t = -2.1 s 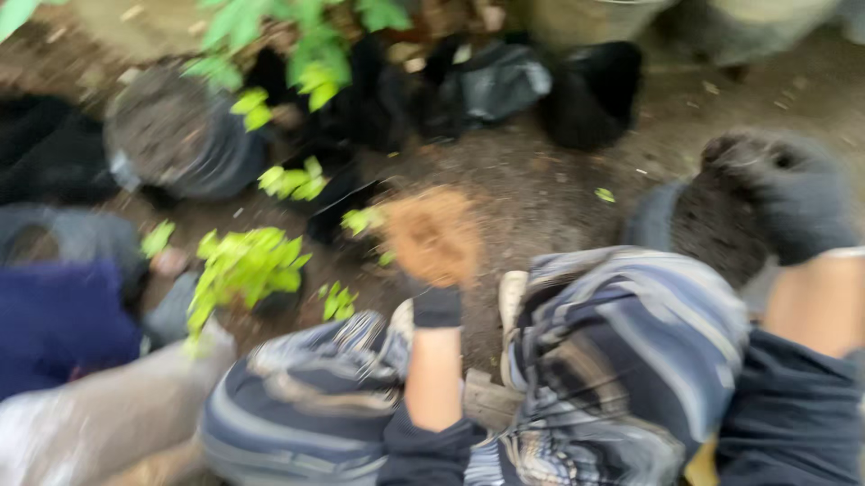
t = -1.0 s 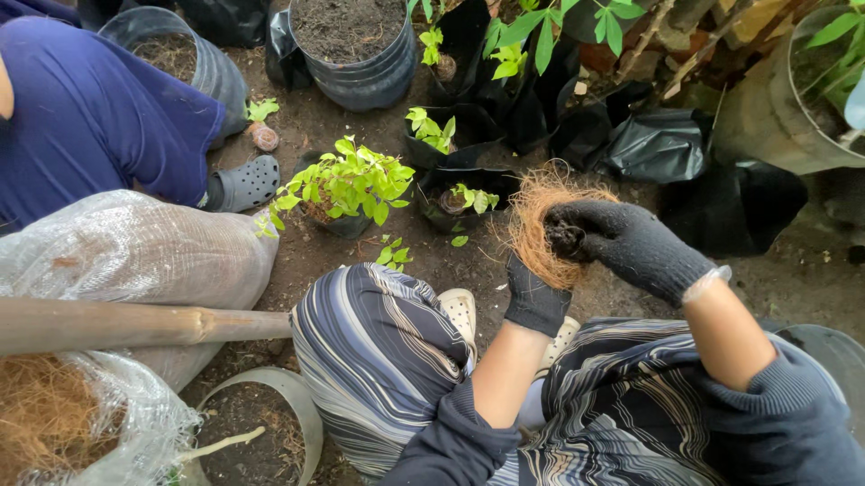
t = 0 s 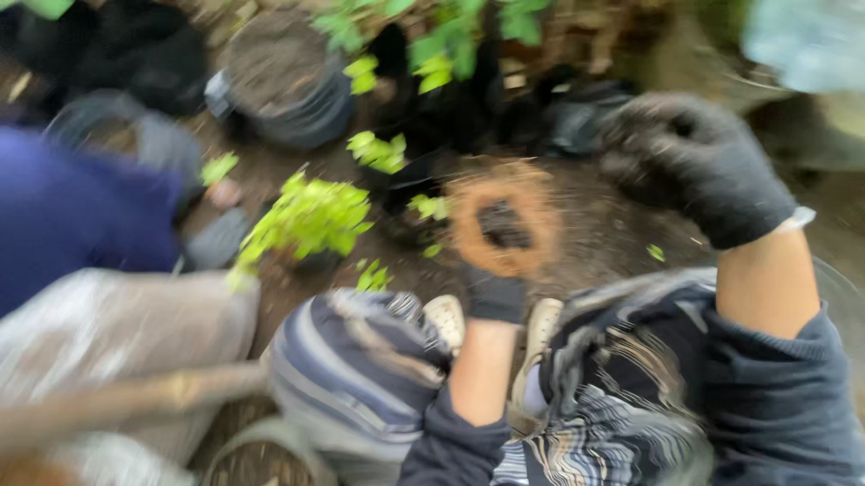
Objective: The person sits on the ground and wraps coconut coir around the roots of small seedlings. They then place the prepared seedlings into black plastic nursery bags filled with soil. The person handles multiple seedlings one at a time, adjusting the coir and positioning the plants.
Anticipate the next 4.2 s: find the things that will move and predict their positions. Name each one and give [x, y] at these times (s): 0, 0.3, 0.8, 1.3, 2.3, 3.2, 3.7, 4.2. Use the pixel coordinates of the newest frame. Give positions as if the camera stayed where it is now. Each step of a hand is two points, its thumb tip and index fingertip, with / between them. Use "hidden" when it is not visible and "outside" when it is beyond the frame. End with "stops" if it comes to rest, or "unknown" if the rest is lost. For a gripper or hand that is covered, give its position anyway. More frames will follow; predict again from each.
bunch of brown coconut coir: hidden hidden hidden [495, 221] [510, 204] [505, 216] [498, 214] [492, 219]
right hand: [640, 139]/[626, 127] [857, 254]/outside [798, 223]/[812, 173] [514, 253]/[483, 234] [510, 236]/[498, 220] [530, 241]/[521, 223] [508, 257]/[495, 233] [496, 244]/[486, 237]

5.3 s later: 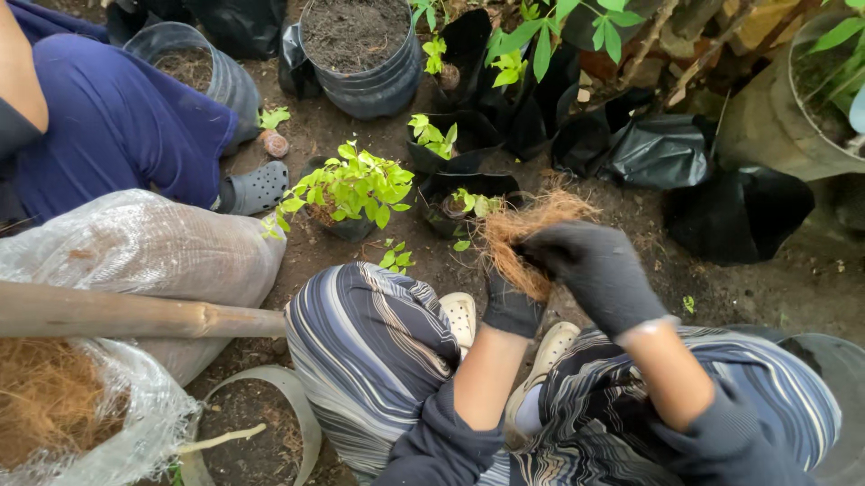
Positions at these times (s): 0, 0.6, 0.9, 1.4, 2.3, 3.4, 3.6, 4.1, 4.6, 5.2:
bunch of brown coconut coir: [530, 236] [525, 236] [509, 235] hidden hidden hidden hidden hidden hidden hidden
left hand: [506, 229]/[535, 217] [503, 237]/[538, 229] [480, 230]/[507, 213] unknown
right hand: [543, 254]/[534, 241] [519, 265]/[514, 259] [527, 252]/[520, 243] [442, 183]/[439, 156] [406, 246]/[405, 237] [506, 200]/[500, 192] [465, 180]/[465, 172] [467, 164]/[464, 158] [448, 198]/[445, 191] [484, 174]/[482, 168]

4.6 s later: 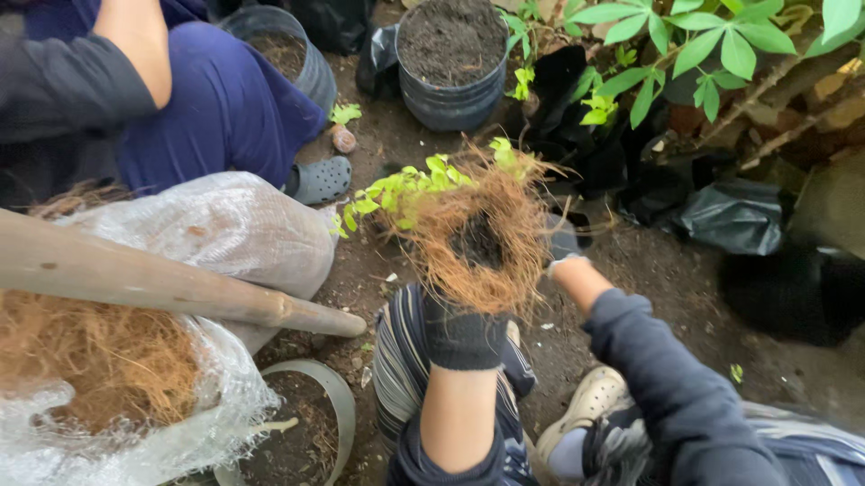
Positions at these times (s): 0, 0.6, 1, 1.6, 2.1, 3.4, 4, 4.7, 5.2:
bunch of brown coconut coir: hidden hidden hidden hidden [636, 270] [635, 276] [635, 279] [621, 281] [631, 274]
small green seedling: hidden [553, 231] [744, 282] [673, 286] [625, 288] [662, 297] [632, 272] [686, 268] [676, 288]
right hand: [519, 238]/[517, 230] [570, 224]/[567, 217] [752, 271]/[737, 264] [714, 341]/[723, 286] [648, 348]/[656, 320] [677, 323]/[691, 284] [640, 307]/[655, 273] [664, 296]/[670, 271] [657, 307]/[677, 284]

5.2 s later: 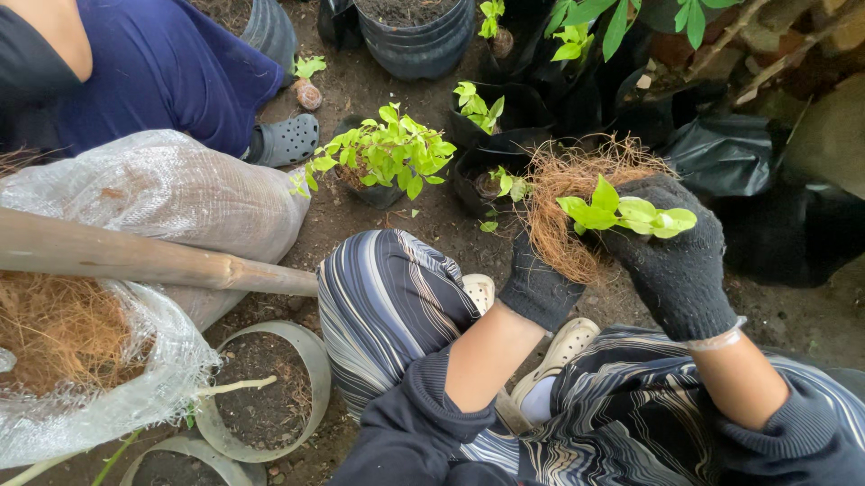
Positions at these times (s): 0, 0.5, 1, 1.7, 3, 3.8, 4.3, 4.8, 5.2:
bunch of brown coconut coir: [574, 203] [578, 204] [621, 162] [666, 154] [604, 174] [647, 180] [784, 154] [722, 173] [662, 219]
small green seedling: [619, 213] [600, 216] [660, 181] [698, 185] [604, 203] [708, 165] outside [759, 184] [680, 240]
left hand: [552, 183]/[592, 178] [551, 186]/[593, 179] [596, 135]/[649, 133] [638, 128]/[687, 121] [598, 145]/[653, 139] [546, 170]/[579, 147] [515, 164]/[538, 133] [701, 247]/[703, 147] [656, 267]/[671, 183]
right hand: [592, 231]/[612, 206] [584, 231]/[592, 213] [655, 196]/[673, 169] [689, 194]/[713, 167] [639, 234]/[659, 205] [714, 206]/[718, 175] [859, 184]/outside [747, 210]/[775, 186] [698, 262]/[701, 220]

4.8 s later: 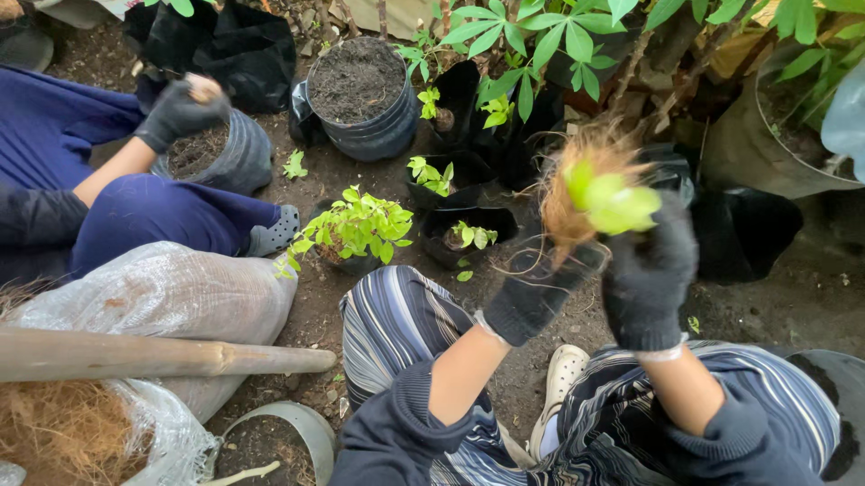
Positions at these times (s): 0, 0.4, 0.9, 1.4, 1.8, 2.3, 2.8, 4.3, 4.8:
bunch of brown coconut coir: [584, 196] [561, 238] [549, 203] [562, 199] [585, 223] [560, 232] [552, 221] [541, 211] [554, 223]
small green seedling: [611, 200] [579, 252] [489, 178] [509, 193] [589, 219] [558, 214] [527, 202] [515, 177] [552, 182]
left hand: [578, 255]/[567, 179] [572, 278]/[565, 209] [524, 214]/[539, 188] [562, 229]/[570, 201] [601, 268]/[585, 221] [558, 242]/[574, 208] [535, 225]/[563, 201] [565, 230]/[571, 203] [579, 255]/[574, 217]
right hand: [612, 220]/[627, 199] [592, 267]/[583, 233] [545, 274]/[550, 253] [545, 261]/[573, 225] [567, 252]/[597, 214] [550, 270]/[574, 219] [533, 263]/[568, 213] [552, 258]/[550, 233] [585, 258]/[601, 212]

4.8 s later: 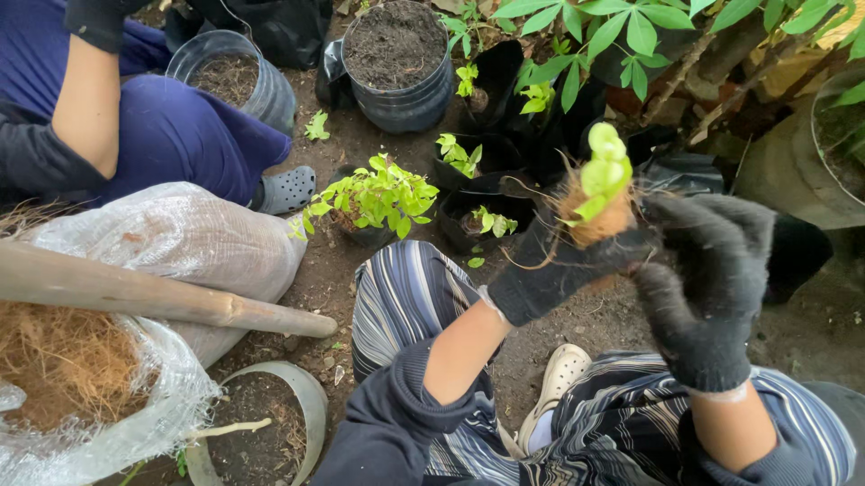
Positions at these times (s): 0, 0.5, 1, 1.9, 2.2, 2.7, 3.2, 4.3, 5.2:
bunch of brown coconut coir: [599, 216] [600, 223] [606, 227] [593, 233] [597, 235] [588, 246] [582, 219] [590, 218] [600, 231]
small green seedling: [603, 173] [624, 196] [635, 186] [631, 207] [641, 210] [612, 212] [605, 183] [617, 177] [627, 183]
left hand: [621, 251]/[620, 212] [614, 266]/[613, 233] [619, 272]/[623, 233] [605, 261]/[620, 227] [610, 257]/[623, 222] [602, 277]/[617, 250] [605, 245]/[611, 216] [609, 227]/[608, 198] [605, 283]/[625, 260]
right hand: [641, 252]/[666, 206] [625, 278]/[632, 240] [618, 272]/[623, 229] [632, 274]/[625, 242] [658, 257]/[649, 232] [629, 267]/[640, 230] [618, 277]/[624, 238] [589, 268]/[602, 216] [615, 267]/[622, 234]

